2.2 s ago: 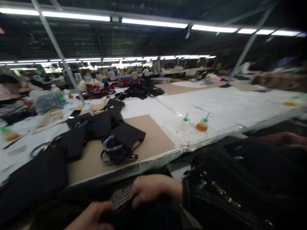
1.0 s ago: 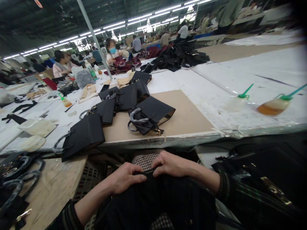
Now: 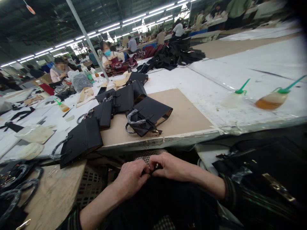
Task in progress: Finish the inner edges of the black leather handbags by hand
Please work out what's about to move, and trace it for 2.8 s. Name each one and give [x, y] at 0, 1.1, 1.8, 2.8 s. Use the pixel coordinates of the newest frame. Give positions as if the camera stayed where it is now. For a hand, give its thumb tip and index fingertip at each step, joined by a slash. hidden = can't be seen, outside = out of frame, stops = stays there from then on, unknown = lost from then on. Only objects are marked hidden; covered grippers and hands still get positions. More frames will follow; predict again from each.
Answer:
left hand: [146, 176]/[148, 175] [147, 177]/[148, 177] [146, 181]/[149, 181] [148, 178]/[144, 182]
right hand: [155, 175]/[152, 172] [156, 174]/[154, 175] [155, 175]/[151, 177] [155, 176]/[155, 182]

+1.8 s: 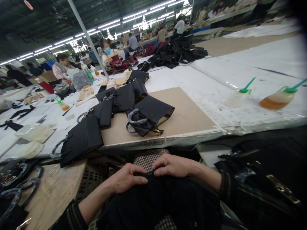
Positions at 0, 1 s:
black leather handbag: [158, 201] [162, 208]

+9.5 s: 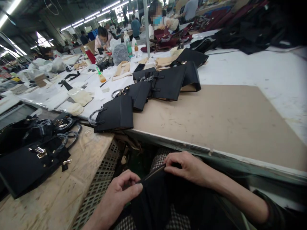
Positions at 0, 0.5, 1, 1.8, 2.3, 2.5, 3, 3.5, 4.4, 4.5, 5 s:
black leather handbag with wrapped handles: [166, 199] [168, 205] [171, 208] [177, 207] [179, 207] [179, 206] [173, 207] [173, 209] outside outside outside
left hand: [142, 185]/[141, 189] [144, 190]/[140, 187] [158, 181]/[150, 189] [159, 182]/[150, 187] [159, 183]/[151, 188] [161, 179]/[156, 184] [148, 183]/[148, 191] [148, 192]/[145, 189] [171, 196]/[172, 188] [164, 200]/[170, 195] [206, 206]/[205, 196]
right hand: [166, 169]/[168, 171] [167, 170]/[170, 173] [167, 173]/[170, 176] [171, 174]/[173, 176] [172, 172]/[174, 175] [173, 172]/[174, 173] [172, 173]/[172, 169] [170, 175]/[172, 172] outside/[252, 212] outside/[247, 229] outside/[239, 208]

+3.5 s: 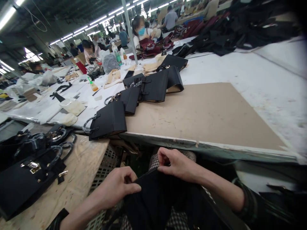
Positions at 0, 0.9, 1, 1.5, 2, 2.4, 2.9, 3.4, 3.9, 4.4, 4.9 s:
black leather handbag with wrapped handles: [166, 198] [205, 217] [200, 224] [204, 212] [202, 210] [197, 208] [195, 208] [204, 209] [212, 212] stops
left hand: [142, 187]/[139, 185] [161, 186]/[163, 179] [156, 191]/[161, 185] [190, 189]/[190, 181] [194, 191]/[189, 190] [194, 190]/[190, 188] [192, 191]/[189, 188] [191, 187]/[189, 186] [201, 183]/[197, 184] [203, 178]/[197, 177] [199, 174]/[192, 174]
right hand: [162, 169]/[163, 165] outside/[228, 188] outside/[225, 202] [231, 214]/[220, 188] [220, 198]/[209, 189] [206, 191]/[202, 185] [201, 186]/[201, 189] [216, 181]/[205, 183] [237, 207]/[229, 195] [234, 199]/[227, 198] [229, 194]/[237, 202]

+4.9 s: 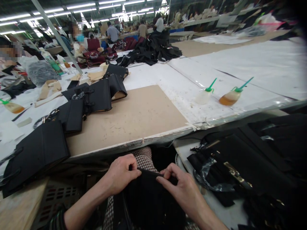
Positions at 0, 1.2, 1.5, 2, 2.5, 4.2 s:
black leather handbag with wrapped handles: [150, 201] [147, 205] [146, 203] [145, 205] [142, 210] hidden
left hand: [140, 171]/[134, 174] [138, 174]/[133, 176] [135, 176]/[129, 179] [130, 174]/[123, 178] [129, 184]/[124, 173] [119, 189]/[120, 182]
right hand: [160, 176]/[165, 180] [148, 180]/[161, 185] [142, 178]/[152, 185] [141, 183]/[147, 194] [131, 185]/[140, 191] unknown

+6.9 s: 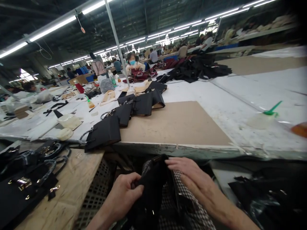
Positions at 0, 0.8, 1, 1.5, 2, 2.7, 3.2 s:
black leather handbag with wrapped handles: [161, 195] [139, 189] [136, 188] [140, 184] [138, 187] [143, 185] [144, 183]
left hand: [142, 187]/[145, 190] [121, 192]/[123, 184] [116, 195]/[118, 192] [121, 185]/[120, 188] [122, 182]/[123, 188] [128, 175]/[123, 186] [137, 165]/[131, 173]
right hand: [181, 178]/[172, 169] [137, 168]/[140, 168] [134, 164]/[137, 165] [140, 160]/[142, 162] [139, 160]/[142, 162] [140, 162]/[141, 164] [144, 163]/[145, 164]

